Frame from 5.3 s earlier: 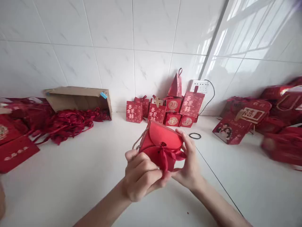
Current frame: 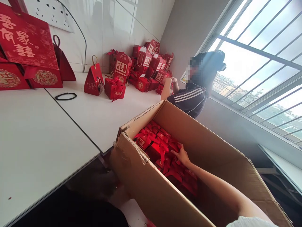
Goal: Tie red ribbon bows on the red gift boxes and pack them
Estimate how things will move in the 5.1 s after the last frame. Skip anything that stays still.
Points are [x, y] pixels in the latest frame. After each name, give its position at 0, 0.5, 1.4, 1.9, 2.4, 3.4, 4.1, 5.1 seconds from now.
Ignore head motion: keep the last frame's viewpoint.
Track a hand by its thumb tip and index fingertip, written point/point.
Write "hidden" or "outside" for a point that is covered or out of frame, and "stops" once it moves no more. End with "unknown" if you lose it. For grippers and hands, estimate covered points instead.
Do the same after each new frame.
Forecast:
red gift box with gold emblem and ribbon bow: [115, 88] [115, 88] [88, 99] outside outside outside outside outside
right hand: [171, 150]/[175, 143] [168, 123]/[168, 119] [81, 99]/[90, 82] outside outside outside outside outside

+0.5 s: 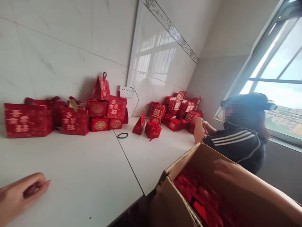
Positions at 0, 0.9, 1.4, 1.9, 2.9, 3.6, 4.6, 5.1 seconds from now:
red gift box with gold emblem and ribbon bow: [153, 130] [140, 138] [43, 162] [50, 159] [60, 161] [51, 164] [55, 162] [55, 162]
right hand: [216, 173]/[213, 167] [137, 139]/[143, 126] [33, 179]/[58, 146] [72, 149]/[68, 151] [71, 158]/[75, 141] [67, 157]/[75, 162] [69, 157]/[80, 161] [70, 156]/[81, 160]

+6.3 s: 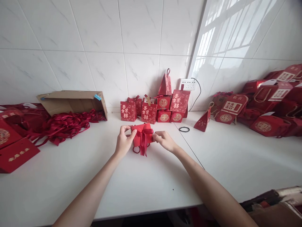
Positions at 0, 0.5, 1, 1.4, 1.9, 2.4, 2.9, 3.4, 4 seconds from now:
left hand: [136, 130]/[130, 129] [137, 131]/[134, 127] [135, 130]/[133, 127] [134, 131]/[138, 130] [141, 135]/[141, 133] [139, 135]/[141, 134] [140, 135]/[142, 136] [140, 134]/[142, 135] [139, 133]/[141, 133]
right hand: [153, 135]/[156, 143] [147, 143]/[156, 153] [153, 148]/[156, 153] [150, 149]/[154, 155] [150, 150]/[154, 155] [149, 147]/[155, 151] [149, 137]/[152, 139] [151, 131]/[155, 137] [145, 148]/[152, 154]

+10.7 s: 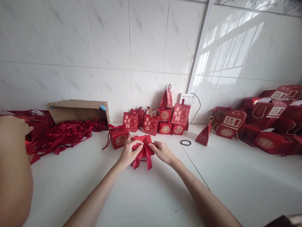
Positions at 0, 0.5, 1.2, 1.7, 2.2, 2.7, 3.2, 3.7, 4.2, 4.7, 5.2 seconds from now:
left hand: [141, 144]/[142, 144] [138, 141]/[133, 143] [137, 141]/[136, 144] stops
right hand: [148, 142]/[155, 149] [152, 142]/[157, 150] [154, 142]/[158, 149] stops

